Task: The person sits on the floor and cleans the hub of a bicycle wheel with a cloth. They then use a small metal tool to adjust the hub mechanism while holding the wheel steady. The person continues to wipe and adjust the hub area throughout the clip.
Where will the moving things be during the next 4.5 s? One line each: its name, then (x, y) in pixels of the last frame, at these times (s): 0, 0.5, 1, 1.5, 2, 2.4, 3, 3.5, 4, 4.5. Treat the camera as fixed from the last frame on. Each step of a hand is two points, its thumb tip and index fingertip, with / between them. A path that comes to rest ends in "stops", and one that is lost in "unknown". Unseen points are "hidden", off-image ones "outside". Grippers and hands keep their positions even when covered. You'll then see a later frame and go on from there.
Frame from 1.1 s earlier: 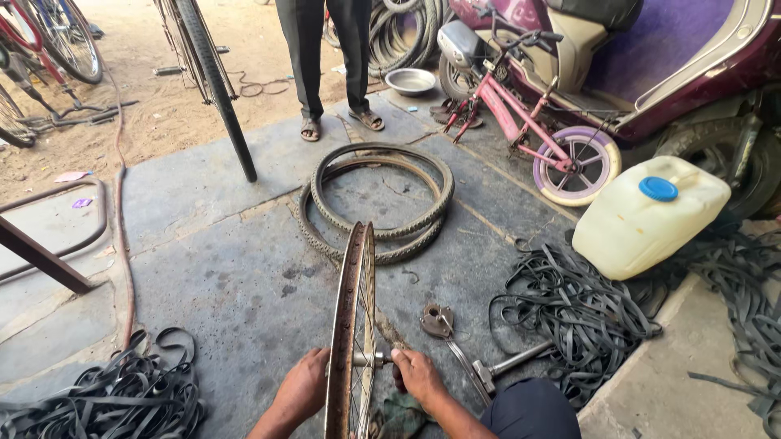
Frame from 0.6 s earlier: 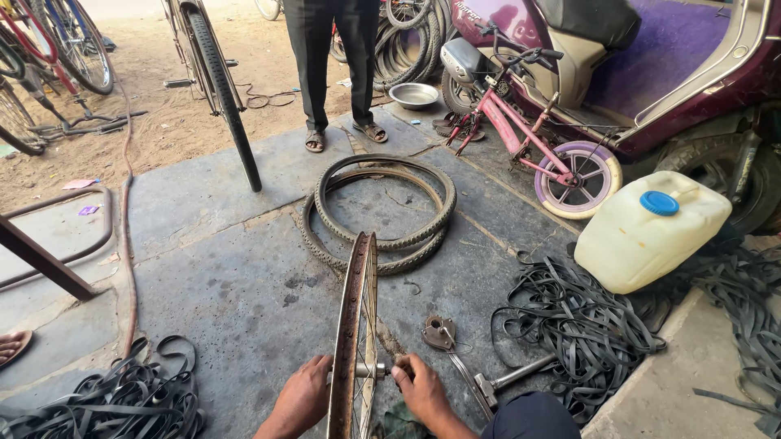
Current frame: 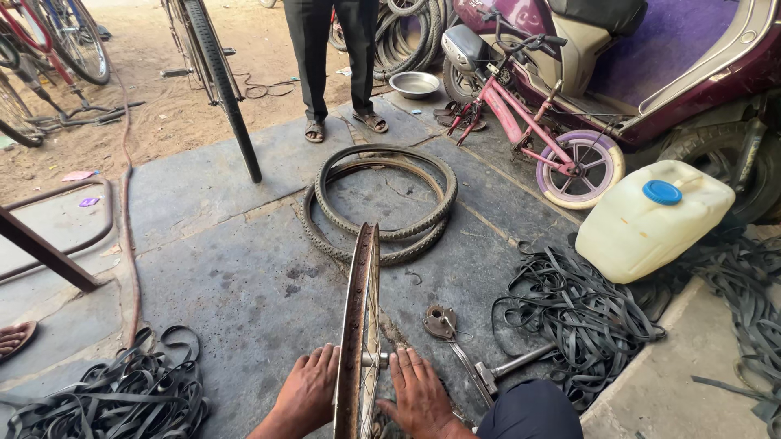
rusty spoked bicycle wheel: (361, 357) (369, 343) (378, 320) (379, 314) (372, 314) (369, 316) (371, 316) (370, 316) stops
left hand: (338, 389)/(337, 346) (361, 357)/(343, 337) (364, 297)/(365, 304) (366, 295)/(362, 303) (362, 299)/(357, 308) (364, 299)/(358, 308) (362, 301)/(358, 309) (362, 301)/(358, 310) (362, 302)/(357, 312) (337, 271)/(343, 266)
right hand: (378, 401)/(397, 354) (372, 383)/(395, 336) (398, 304)/(402, 308) (403, 302)/(406, 306) (401, 306)/(404, 310) (400, 309)/(403, 313) (401, 311)/(404, 315) (401, 311)/(404, 316) (400, 313)/(404, 318) (397, 311)/(398, 317)

